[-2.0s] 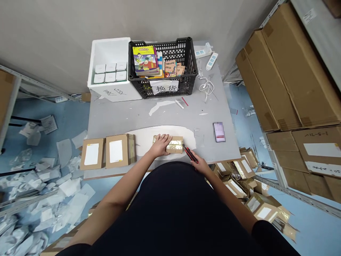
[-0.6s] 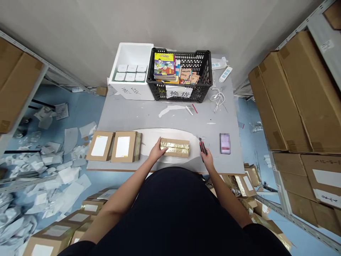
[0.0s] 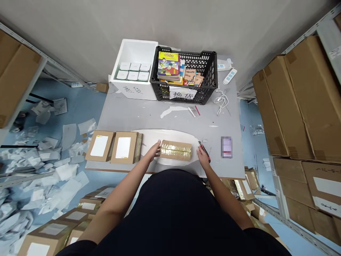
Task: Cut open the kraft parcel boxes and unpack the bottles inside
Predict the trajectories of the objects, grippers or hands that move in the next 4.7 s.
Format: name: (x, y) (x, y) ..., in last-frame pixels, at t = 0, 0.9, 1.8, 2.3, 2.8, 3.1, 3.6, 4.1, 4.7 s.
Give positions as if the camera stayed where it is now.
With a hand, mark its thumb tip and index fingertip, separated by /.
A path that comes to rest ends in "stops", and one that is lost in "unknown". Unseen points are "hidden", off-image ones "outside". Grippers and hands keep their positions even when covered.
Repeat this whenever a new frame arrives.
taped kraft parcel box: (176, 150) (177, 142) (178, 150) stops
red and black utility knife: (205, 151) hidden (203, 150) (195, 149) (176, 152) (176, 152) (182, 152) (200, 155) (203, 156)
left hand: (161, 141)/(163, 143) (163, 137)/(164, 139) (170, 161)/(173, 155) (171, 167)/(177, 157) (173, 167)/(176, 157) (172, 167)/(176, 157) (172, 167)/(176, 157) (171, 167)/(177, 158) (172, 161)/(176, 152)
right hand: (198, 150)/(197, 146) (192, 143)/(191, 139) (204, 157)/(207, 152) (198, 157)/(197, 148) (183, 155)/(174, 150) (183, 155)/(173, 150) (191, 154)/(180, 151) (214, 158)/(199, 154) (208, 164)/(204, 153)

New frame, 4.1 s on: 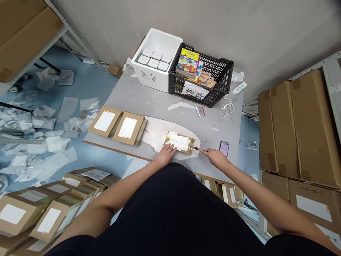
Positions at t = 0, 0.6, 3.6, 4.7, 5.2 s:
red and black utility knife: (201, 150) (205, 151) hidden (197, 153) (195, 155)
left hand: (170, 156)/(177, 149) (173, 150)/(178, 143) (172, 147)/(174, 133) (174, 151)/(181, 137) (174, 151)/(181, 137)
right hand: (213, 155)/(200, 149) (207, 159)/(205, 149) unknown

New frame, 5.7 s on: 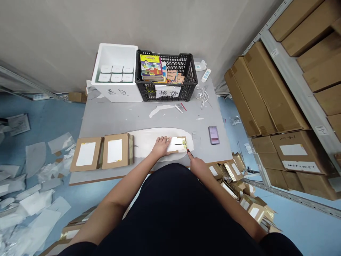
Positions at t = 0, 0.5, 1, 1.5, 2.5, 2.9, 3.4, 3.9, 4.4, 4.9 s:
taped kraft parcel box: (173, 145) (174, 146) (173, 145) (173, 145) (172, 145) (172, 144) (172, 144) (171, 142) (172, 141) (171, 138)
red and black utility knife: (190, 154) (193, 153) (198, 140) (202, 131) (198, 133) stops
left hand: (169, 154)/(171, 138) (169, 154)/(171, 138) (169, 154)/(171, 145) (170, 153)/(173, 149) (172, 154)/(172, 146) (172, 152)/(172, 150) (176, 153)/(174, 148) (181, 150)/(182, 149) (186, 151)/(183, 149) (179, 151)/(180, 149)

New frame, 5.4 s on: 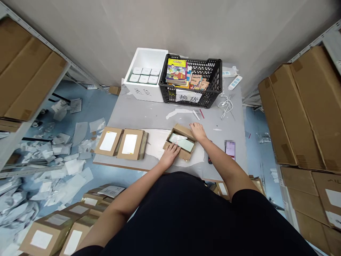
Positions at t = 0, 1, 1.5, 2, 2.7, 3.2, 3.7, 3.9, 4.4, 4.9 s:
green and white product box: (182, 143) (172, 139) (172, 137) (175, 137) (176, 136) (176, 140) (158, 158) (140, 167) (133, 167) (139, 164)
left hand: (177, 156)/(180, 149) (168, 141)/(168, 139) (164, 137)/(168, 139) (168, 138)/(167, 136) (170, 144)/(170, 139) (176, 152)/(178, 142) (168, 162)/(165, 143) (160, 166)/(156, 147) (152, 167)/(148, 153) (152, 167)/(151, 152)
right hand: (190, 131)/(189, 127) (184, 149)/(184, 140) (184, 149)/(182, 139) (187, 148)/(185, 138) (187, 145)/(185, 134) (188, 156)/(190, 140) (176, 165)/(177, 145) (168, 160)/(163, 145) (150, 165)/(144, 159) (153, 168)/(141, 161)

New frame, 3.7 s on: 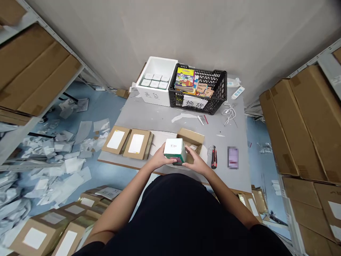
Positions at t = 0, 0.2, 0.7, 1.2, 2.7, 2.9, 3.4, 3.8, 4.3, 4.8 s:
green and white product box: (175, 151) (166, 155) (155, 158) (154, 160) (154, 159) (155, 159) (154, 158) (155, 156) (153, 158) (153, 158)
cream bottle with steel lid: hidden hidden hidden hidden (153, 160) (153, 160) (152, 159) (158, 148) (181, 152) (190, 158)
left hand: (177, 160)/(173, 143) (168, 164)/(164, 147) (158, 167)/(155, 152) (157, 167)/(156, 153) (148, 161)/(148, 152) (147, 161)/(147, 152) (147, 159)/(147, 152) (149, 158)/(147, 150) (176, 174)/(173, 149) (186, 178)/(182, 152)
right hand: (183, 164)/(185, 146) (177, 158)/(174, 144) (158, 164)/(152, 157) (158, 167)/(148, 160) (154, 162)/(154, 160) (158, 164)/(153, 157) (157, 164)/(151, 156) (164, 150)/(168, 134) (200, 142)/(194, 135) (206, 149)/(197, 141)

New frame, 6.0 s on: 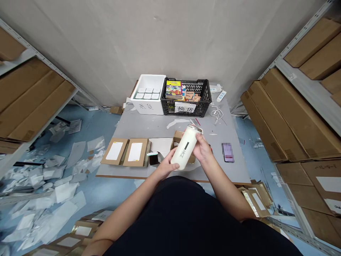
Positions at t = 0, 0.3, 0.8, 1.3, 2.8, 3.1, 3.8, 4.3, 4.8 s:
cream bottle with steel lid: (186, 147) (184, 149) (165, 158) (151, 167) (149, 160) hidden hidden hidden hidden
left hand: (180, 165)/(181, 149) (172, 161)/(184, 156) (152, 164)/(169, 163) (147, 164)/(146, 163) (149, 158)/(149, 162) (149, 158)/(151, 161) (149, 158)/(149, 153) (149, 162)/(151, 157) (152, 167)/(153, 164)
right hand: (197, 134)/(193, 126) (197, 137)/(190, 127) (174, 153)/(172, 132) (156, 173)/(153, 156) (154, 166)/(144, 158) (156, 165)/(147, 158) (158, 155)/(161, 148) (157, 160)/(155, 157) (159, 164)/(157, 162)

